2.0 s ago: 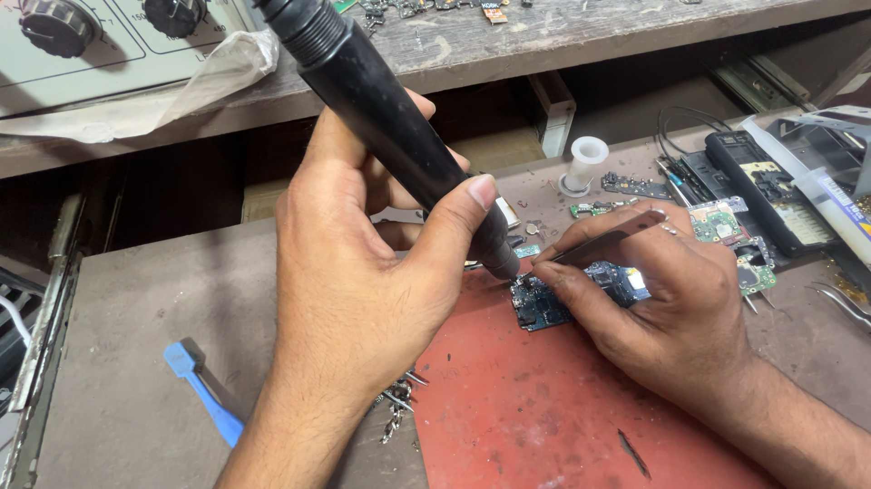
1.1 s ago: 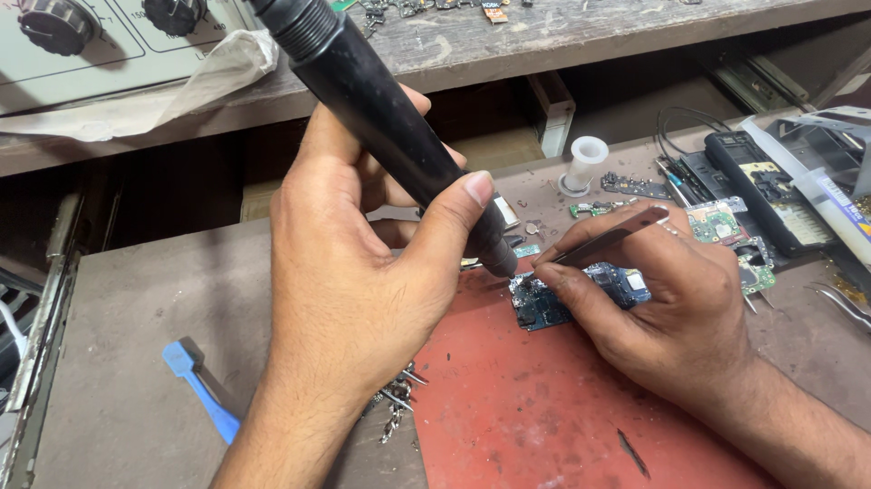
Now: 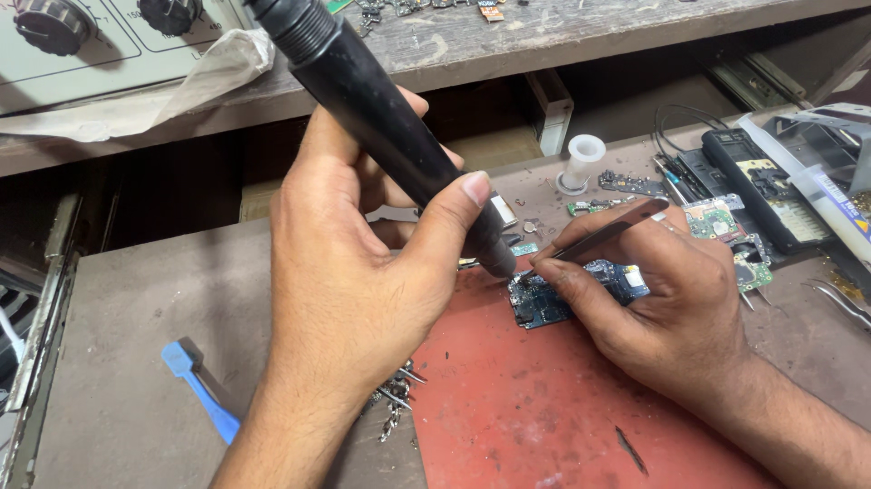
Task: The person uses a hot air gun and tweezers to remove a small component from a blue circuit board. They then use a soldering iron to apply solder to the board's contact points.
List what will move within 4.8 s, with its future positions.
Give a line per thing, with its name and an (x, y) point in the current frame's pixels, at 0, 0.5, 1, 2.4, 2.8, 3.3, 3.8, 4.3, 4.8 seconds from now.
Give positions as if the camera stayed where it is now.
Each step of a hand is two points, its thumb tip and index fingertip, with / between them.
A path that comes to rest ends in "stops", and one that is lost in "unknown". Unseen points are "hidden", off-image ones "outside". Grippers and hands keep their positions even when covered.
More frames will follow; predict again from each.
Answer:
black hot air gun: (384, 124) (381, 119) (381, 121) (391, 143) (403, 154) stops
straight metal tweezers: (596, 238) (602, 214) (604, 215) (609, 215) (609, 217) (607, 218) (604, 229) stops
left hand: (475, 181)/(423, 111) (473, 181)/(421, 115) (475, 182)/(419, 113) (471, 178)/(419, 117) (469, 180)/(417, 126) (471, 183)/(420, 129) (468, 177)/(417, 120) stops
right hand: (550, 269)/(565, 249) (559, 249)/(567, 231) (559, 252)/(567, 234) (560, 253)/(569, 234) (564, 254)/(573, 230) (558, 255)/(568, 230) (560, 262)/(565, 244) stops

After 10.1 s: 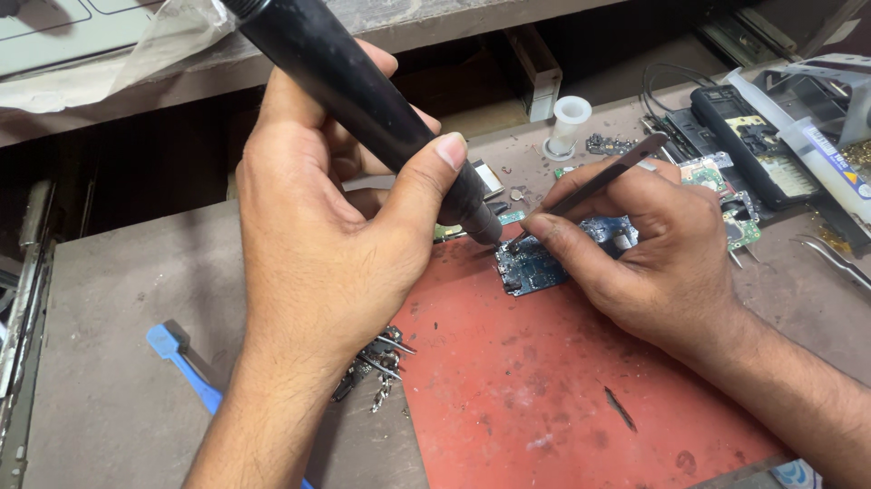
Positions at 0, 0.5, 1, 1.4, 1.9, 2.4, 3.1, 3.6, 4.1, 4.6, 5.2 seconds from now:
black hot air gun: (361, 102) (324, 83) (337, 100) (408, 141) (433, 159) (464, 163) (465, 159) (452, 162) (458, 152) (413, 177) (430, 177)
straight metal tweezers: (589, 187) (655, 153) (857, 90) (824, 166) (799, 189) (772, 199) (699, 224) (685, 215) stops
left hand: (442, 138)/(392, 73) (422, 100)/(348, 40) (453, 115)/(360, 72) (510, 167)/(428, 94) (528, 192)/(456, 126) (559, 195)/(496, 129) (559, 191)/(499, 119) (553, 190)/(492, 125) (558, 182)/(487, 113) (489, 184)/(427, 135) (508, 177)/(453, 150)
right hand: (542, 222)/(554, 208) (592, 178)/(606, 153) (759, 122)/(781, 96) (733, 200)/(752, 163) (712, 223)/(730, 182) (700, 230)/(710, 195) (697, 245)/(720, 242) outside outside outside outside

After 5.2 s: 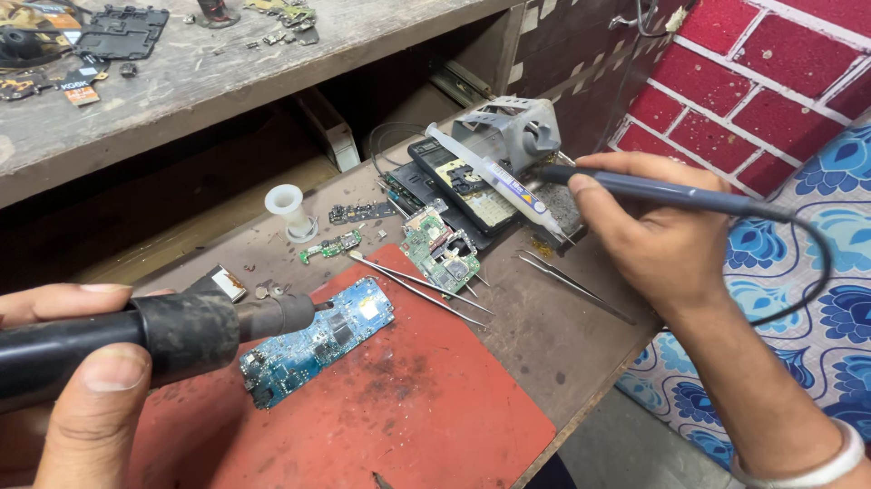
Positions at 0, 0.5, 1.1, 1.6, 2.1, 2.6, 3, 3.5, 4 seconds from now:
black hot air gun: (41, 363) (32, 356) outside outside outside outside (35, 350) (80, 342) (76, 338)
blue-grey soldering iron: (651, 190) (663, 185) (659, 221) (533, 320) (518, 325) (513, 319) stops
left hand: (153, 330)/(105, 305) (157, 330)/(38, 308) (174, 328)/(24, 296) (186, 325)/(60, 310) (193, 322)/(66, 286) (197, 324)/(79, 297) (216, 326)/(104, 290) (232, 331)/(126, 288) (228, 332)/(122, 290)
right hand: (583, 177)/(586, 160) (588, 164)/(589, 157) (623, 213)/(592, 187) (456, 326)/(450, 302) (447, 332)/(442, 312) (443, 318)/(440, 314) stops

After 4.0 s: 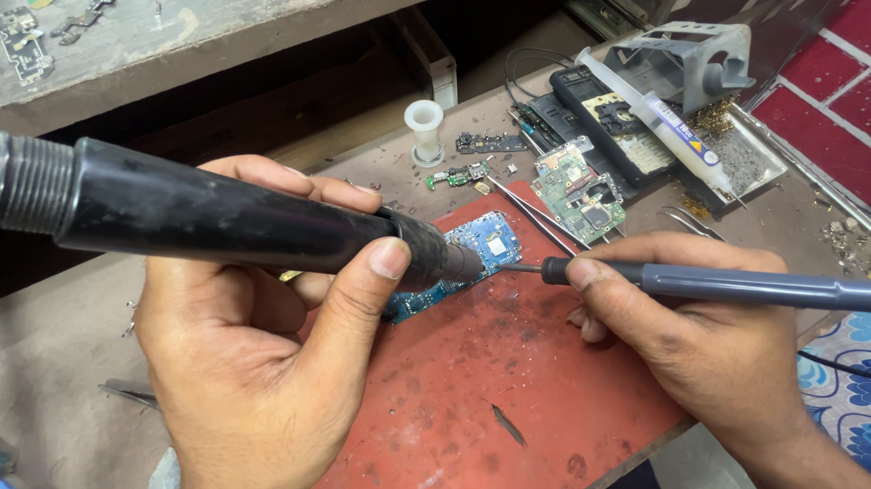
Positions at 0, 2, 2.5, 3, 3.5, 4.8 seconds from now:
black hot air gun: (255, 224) (247, 220) (243, 220) (243, 221) (245, 220) (222, 214)
blue-grey soldering iron: (697, 283) (697, 283) (703, 284) (698, 285) (698, 285) (703, 258)
left hand: (389, 245)/(297, 181) (380, 239)/(292, 176) (375, 239)/(291, 178) (376, 240)/(287, 176) (379, 241)/(290, 177) (366, 234)/(269, 169)
right hand: (584, 270)/(577, 266) (581, 272)/(574, 266) (589, 268)/(580, 262) (583, 273)/(577, 265) (583, 274)/(575, 265) (587, 249)/(579, 226)

